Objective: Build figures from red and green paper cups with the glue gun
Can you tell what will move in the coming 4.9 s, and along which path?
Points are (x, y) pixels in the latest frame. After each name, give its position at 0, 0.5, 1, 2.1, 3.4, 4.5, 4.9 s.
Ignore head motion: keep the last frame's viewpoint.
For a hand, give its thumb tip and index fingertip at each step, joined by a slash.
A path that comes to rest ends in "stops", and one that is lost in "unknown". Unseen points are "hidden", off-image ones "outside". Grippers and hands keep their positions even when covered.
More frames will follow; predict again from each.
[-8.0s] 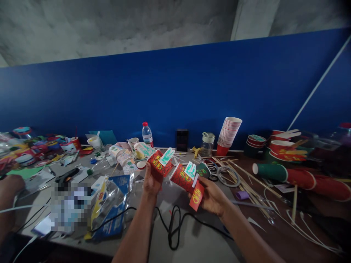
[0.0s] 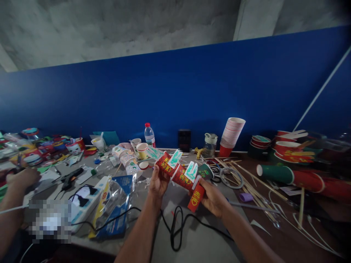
red paper cup with two sets of white-green cutouts: (167, 166) (167, 166) (167, 166) (157, 155) stops
red paper cup with one white-green cutout: (185, 178) (185, 177) (185, 178) (176, 168) stops
red paper strip with yellow print: (196, 198) (196, 198) (196, 199) (185, 183) stops
left hand: (157, 163)/(159, 157) (157, 163)/(159, 157) (154, 164)/(165, 156) (169, 168)/(168, 158) stops
right hand: (195, 176)/(194, 180) (195, 176)/(193, 179) (196, 179)/(194, 179) (198, 175)/(191, 179) (189, 190)/(193, 196) (234, 213)/(236, 209) (233, 223)/(238, 209)

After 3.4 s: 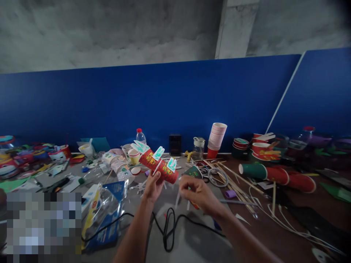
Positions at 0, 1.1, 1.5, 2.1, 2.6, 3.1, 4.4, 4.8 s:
red paper cup with two sets of white-green cutouts: (150, 160) (150, 160) (150, 161) (151, 161) (149, 160) (146, 159) (155, 156) (155, 155)
blue hot glue gun: hidden (212, 209) (214, 209) (223, 190) (215, 183) (201, 177) (194, 189) (194, 189)
left hand: (159, 172)/(158, 162) (160, 172)/(157, 162) (160, 172)/(158, 162) (161, 172)/(159, 162) (159, 171)/(157, 162) (156, 170)/(155, 163) (153, 170)/(161, 164) (152, 170)/(161, 164)
right hand: (179, 189)/(183, 195) (220, 209)/(223, 206) (220, 219)/(224, 206) (225, 203)/(223, 200) (216, 194)/(205, 189) (201, 180)/(195, 185) (193, 196)/(186, 186) (192, 195)/(186, 186)

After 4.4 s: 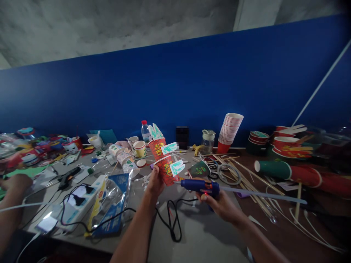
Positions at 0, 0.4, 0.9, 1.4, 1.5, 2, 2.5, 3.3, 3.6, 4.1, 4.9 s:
right hand: (199, 195)/(192, 182) (198, 194)/(192, 182) (199, 189)/(199, 192) (195, 196)/(191, 183) (196, 196)/(191, 182) (198, 190)/(196, 190) (197, 194)/(192, 183) (196, 195)/(192, 185) (198, 189)/(202, 195) (197, 195)/(194, 188) (196, 195)/(197, 195)

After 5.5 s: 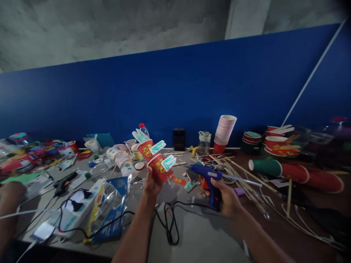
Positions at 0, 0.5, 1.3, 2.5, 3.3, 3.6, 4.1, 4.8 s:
blue hot glue gun: (209, 178) (212, 190) (215, 207) stops
green paper cup with yellow print: (195, 172) (195, 172) (195, 172) (196, 186) (184, 189) (183, 190) (181, 190) (179, 190)

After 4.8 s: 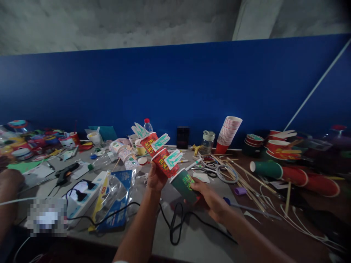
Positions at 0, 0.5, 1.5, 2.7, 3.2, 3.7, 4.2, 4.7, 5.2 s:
right hand: (189, 184)/(184, 178) (186, 183)/(182, 178) (184, 181)/(180, 176) stops

